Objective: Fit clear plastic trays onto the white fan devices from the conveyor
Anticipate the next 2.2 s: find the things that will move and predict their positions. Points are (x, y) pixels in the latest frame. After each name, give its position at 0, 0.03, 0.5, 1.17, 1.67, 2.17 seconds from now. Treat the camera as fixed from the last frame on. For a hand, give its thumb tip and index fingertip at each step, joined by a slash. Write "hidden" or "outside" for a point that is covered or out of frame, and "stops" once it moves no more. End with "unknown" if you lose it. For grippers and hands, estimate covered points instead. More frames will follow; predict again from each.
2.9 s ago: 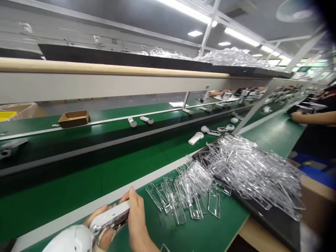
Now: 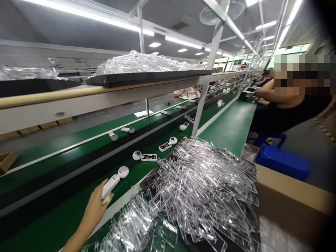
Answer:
white handheld fan: (114, 182) (116, 180) (107, 188) outside outside hidden
left hand: (110, 192)/(105, 180) (115, 187)/(111, 176) (119, 179)/(115, 172) outside outside outside

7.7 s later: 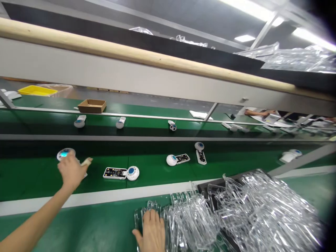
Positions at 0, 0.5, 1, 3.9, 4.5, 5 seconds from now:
white handheld fan: (69, 160) outside stops
white handheld fan: (122, 173) (112, 174) (97, 202) (110, 199) (72, 161) (72, 161)
white handheld fan: (177, 160) (177, 160) (177, 160) (177, 160) (177, 160) (80, 160)
clear plastic tray: (26, 199) outside stops
clear plastic tray: hidden (155, 216) (140, 204) (124, 203) (73, 165) (73, 165)
left hand: (94, 157)/(78, 150) (124, 180)/(128, 165) (96, 164)/(105, 165) (99, 183)/(101, 180) (114, 165)/(111, 155) (88, 158)/(84, 160)
right hand: (144, 228)/(144, 215) (153, 220)/(153, 226) (137, 206)/(145, 193) (122, 184)/(119, 193) (135, 227)/(139, 224) unknown

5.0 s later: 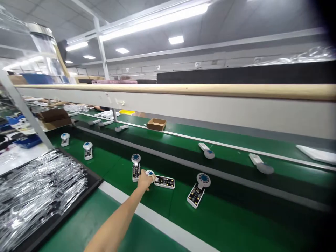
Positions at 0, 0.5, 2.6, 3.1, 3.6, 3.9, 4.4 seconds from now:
white handheld fan: (160, 180) (178, 219) (135, 170) (118, 178) (118, 178) (118, 178) hidden
white handheld fan: (198, 190) (198, 190) (198, 190) (163, 169) (213, 231) (223, 248) outside
left hand: (153, 173)/(149, 173) (170, 185)/(163, 175) (147, 166)/(140, 159) (155, 170)/(153, 171) (180, 194)/(190, 199) (191, 213)/(205, 218) (214, 248)/(203, 227)

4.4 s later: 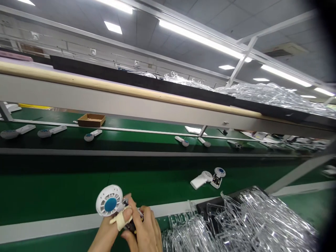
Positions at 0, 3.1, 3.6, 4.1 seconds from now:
white handheld fan: (120, 209) (24, 184) stops
white handheld fan: (201, 180) (89, 207) (109, 220) (117, 230)
clear plastic tray: (131, 217) (28, 190) stops
clear plastic tray: hidden hidden (114, 228) (129, 229)
left hand: (127, 205)/(127, 196) (77, 184)/(90, 181) (100, 198)/(114, 189) (128, 219)/(124, 210)

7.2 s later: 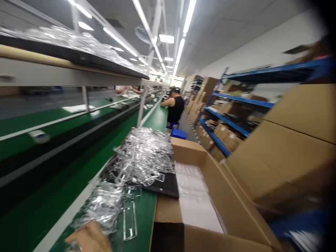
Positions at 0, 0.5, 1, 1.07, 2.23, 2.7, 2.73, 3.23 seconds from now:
bunch of clear plastic trays: (192, 194) (192, 194) (192, 194) (194, 195) (182, 193) (176, 192) (176, 192) (180, 193)

